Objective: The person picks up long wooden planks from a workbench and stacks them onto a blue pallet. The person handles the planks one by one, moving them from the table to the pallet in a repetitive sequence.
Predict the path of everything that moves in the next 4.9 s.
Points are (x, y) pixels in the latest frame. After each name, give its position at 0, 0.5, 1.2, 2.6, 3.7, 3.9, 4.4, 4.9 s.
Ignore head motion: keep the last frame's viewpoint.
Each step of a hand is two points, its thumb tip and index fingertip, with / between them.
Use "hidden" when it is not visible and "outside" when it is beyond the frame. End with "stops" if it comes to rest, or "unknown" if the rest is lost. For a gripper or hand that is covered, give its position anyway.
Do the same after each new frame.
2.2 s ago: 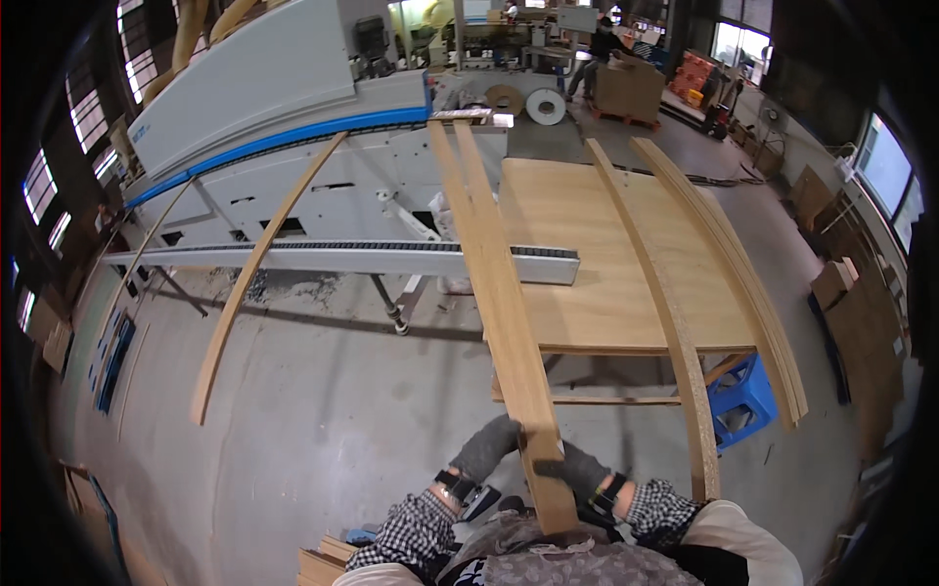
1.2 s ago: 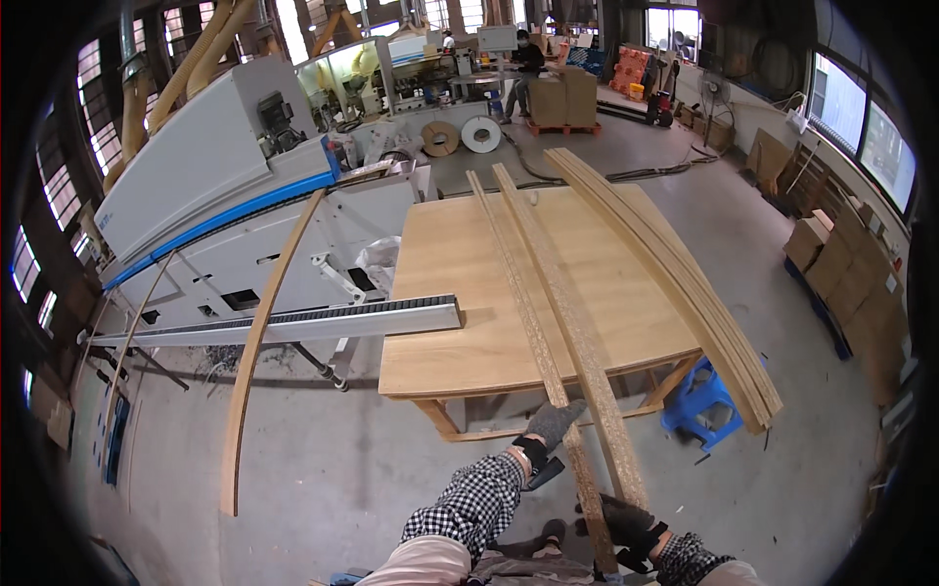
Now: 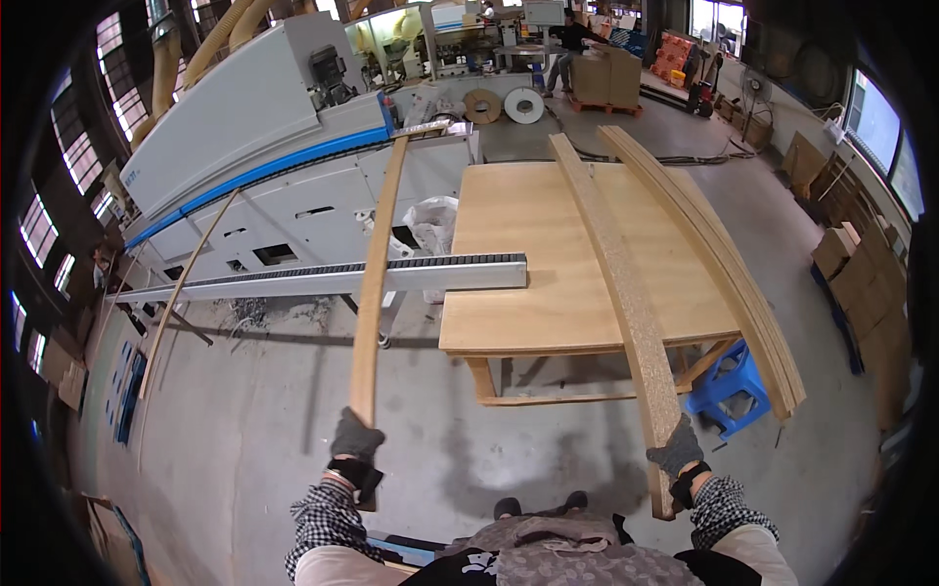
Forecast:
bundle of long wooden planks: (632, 300) (635, 310) (628, 307) (551, 372) (569, 384) (571, 374) (608, 409) (623, 398)
long wooden plank: (373, 286) (412, 336) (609, 319) hidden hidden hidden hidden hidden
left hand: (382, 435)/(355, 417) (427, 565)/(401, 543) (510, 525)/(492, 488) (510, 512)/(501, 485) (534, 526)/(466, 502) (536, 493)/(496, 467) (584, 581)/(557, 566) (652, 580)/outside
right hand: (652, 455)/(687, 415) (651, 457)/(687, 416) (645, 458)/(681, 420) (529, 487)/(522, 473) (585, 328)/(562, 341) (584, 340)/(554, 349) (579, 355)/(558, 367) (582, 378)/(566, 390)

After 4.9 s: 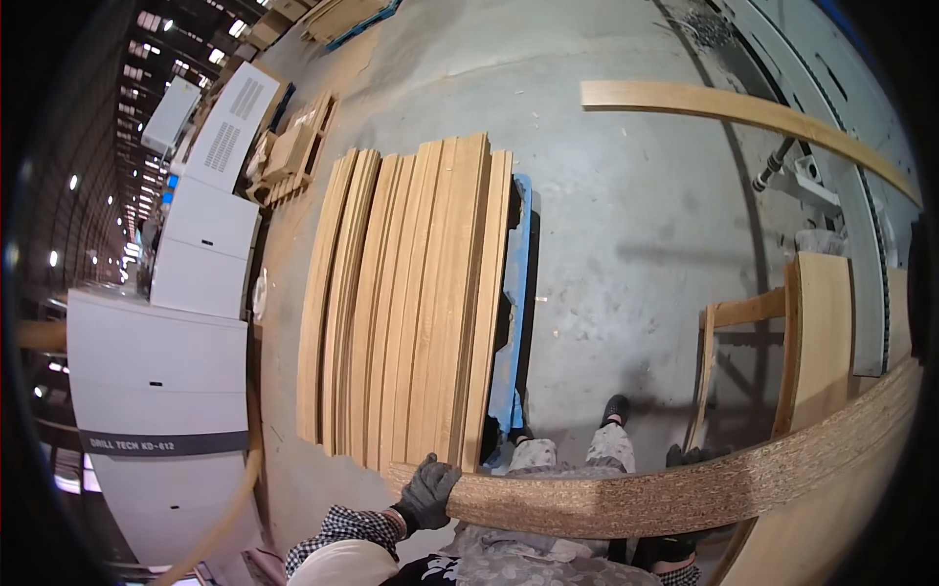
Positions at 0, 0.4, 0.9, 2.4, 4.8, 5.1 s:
bundle of long wooden planks: (697, 495) (675, 446) (518, 347) (511, 372) (542, 384) (531, 364)
left hand: (454, 504)/(459, 471) (446, 526)/(425, 492) (451, 568)/(426, 530) (462, 517)/(469, 517) (475, 510)/(486, 506) (473, 514)/(488, 510)
right hand: (742, 450)/(730, 425) (637, 440)/(622, 413) (493, 393)/(484, 383) (500, 320)/(502, 325) (513, 304)/(524, 306) (509, 309)/(518, 312)

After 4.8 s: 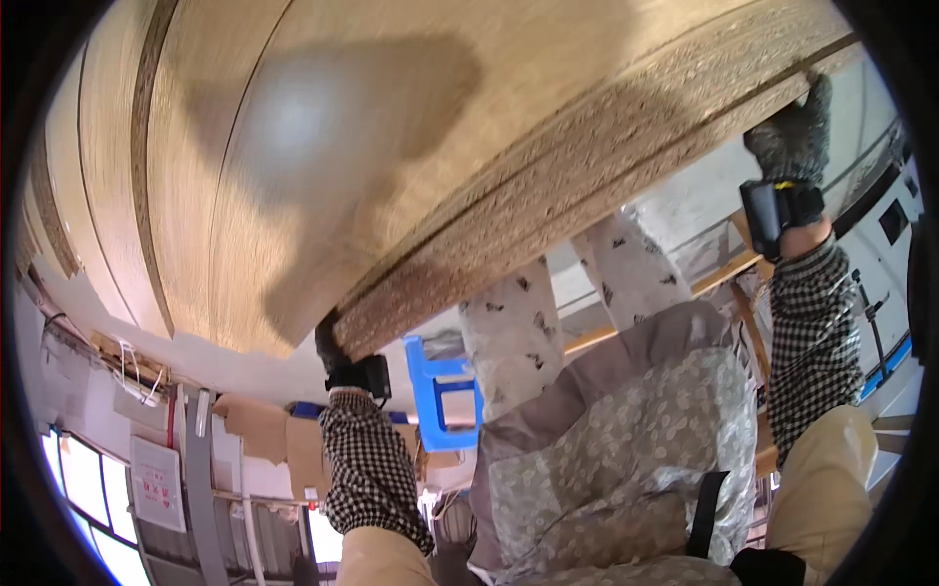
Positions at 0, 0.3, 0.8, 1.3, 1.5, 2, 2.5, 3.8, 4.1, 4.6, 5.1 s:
bundle of long wooden planks: (631, 151) (670, 116) (673, 81) (659, 36) (650, 46) outside stops
left hand: (322, 308)/(340, 294) (316, 315)/(340, 297) (330, 323)/(337, 314) (446, 282)/(437, 263) (446, 246)/(426, 218) (427, 309)/(414, 272) unknown
right hand: (810, 73)/(768, 52) (815, 81)/(767, 54) (781, 20)/outside (823, 41)/(767, 6) (790, 16)/outside (755, 90)/(730, 50) (856, 152)/(853, 118) unknown

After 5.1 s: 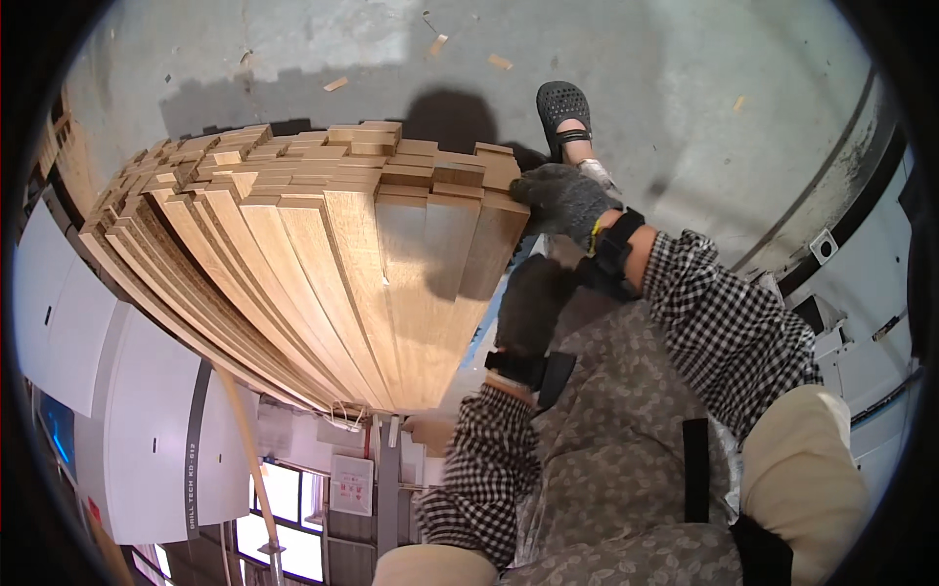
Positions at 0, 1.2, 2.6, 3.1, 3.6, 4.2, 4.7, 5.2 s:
long wooden plank: (502, 242) (552, 245) (564, 244) (547, 314) (602, 268) (579, 281) (530, 403) (496, 465)
left hand: (554, 274)/(544, 261) (475, 254)/(496, 233) (528, 221)/(520, 237) (618, 236)/(595, 230) (584, 188)/(585, 184) (634, 213)/(597, 195) (618, 304)/(592, 282) (639, 344)/(615, 326)
right hand: (527, 209)/(512, 189) (582, 218)/(574, 200) (559, 216)/(553, 206) (633, 247)/(630, 228) (713, 153)/(701, 138) (804, 100)/(787, 56) (793, 211)/(755, 191) (705, 100)/(665, 69)

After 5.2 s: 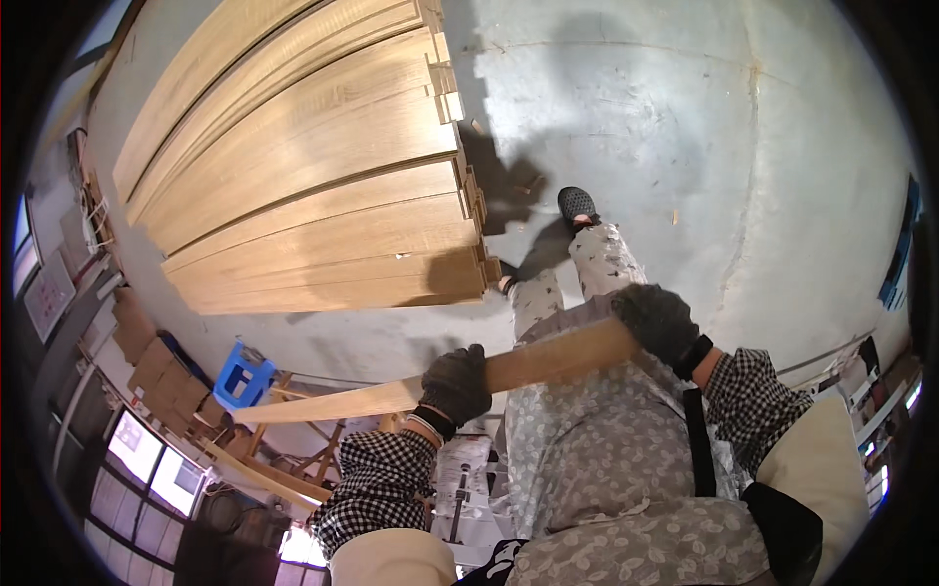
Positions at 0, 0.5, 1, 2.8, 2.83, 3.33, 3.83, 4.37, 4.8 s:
long wooden plank: (417, 393) (373, 233) (393, 204) (395, 164) stops
left hand: (480, 384)/(473, 365) (440, 226)/(438, 209) (481, 218)/(469, 171) (475, 297)/(452, 297) (478, 294)/(454, 296) (491, 287)/(460, 286) (496, 293)/(479, 292) (471, 287)/(466, 286) (526, 307)/(515, 294)
right hand: (620, 315)/(619, 297) (598, 193)/(592, 190) (629, 205)/(631, 174) (499, 279)/(506, 268) (498, 276)/(504, 270) (519, 279)/(519, 274) (559, 241)/(564, 211) (499, 286)/(505, 275) (550, 284)/(553, 265)

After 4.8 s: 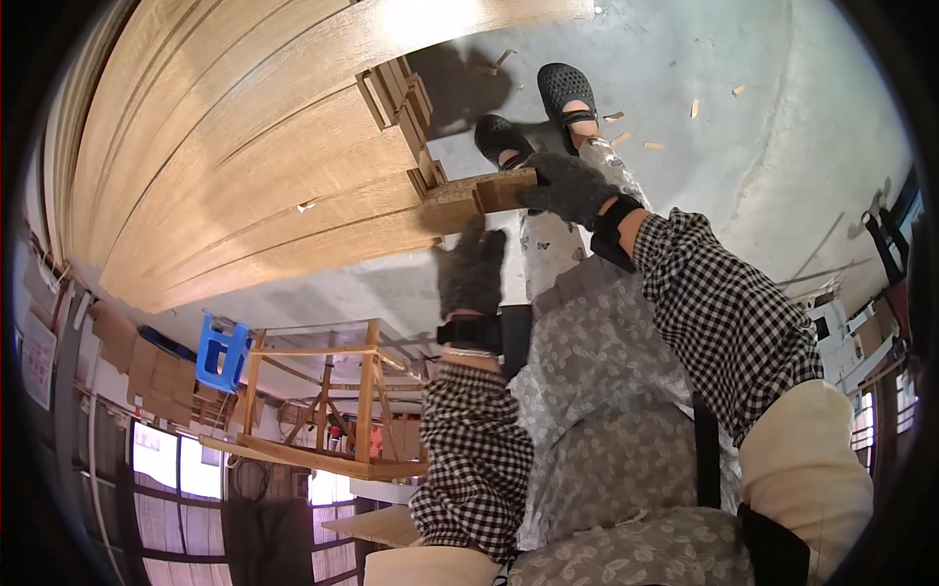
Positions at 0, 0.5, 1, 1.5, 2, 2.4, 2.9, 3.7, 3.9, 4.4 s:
long wooden plank: (293, 67) (293, 67) (293, 67) (293, 67) (293, 67) (293, 67) (293, 67) (253, 89) (251, 64) (238, 66)
long wooden plank: (448, 202) (440, 200) (456, 197) (471, 195) (524, 200) (568, 217) (717, 303) hidden hidden hidden
left hand: (492, 234)/(475, 217) (445, 210)/(453, 218) (452, 200)/(467, 221) (428, 207)/(443, 224) (428, 216)/(442, 224) (499, 223)/(512, 204) (739, 371)/(743, 354) (346, 269)/(340, 247) (490, 303)/(473, 285) (520, 345)/(523, 325)
right hand: (523, 197)/(524, 170) (536, 192)/(537, 172) (632, 179)/(620, 112) (634, 184)/(620, 159) (826, 235)/(832, 227) (872, 276)/(879, 269) (898, 310)/(906, 308) (441, 84)/(389, 12) (412, 54)/(336, 1) (528, 22)/outside

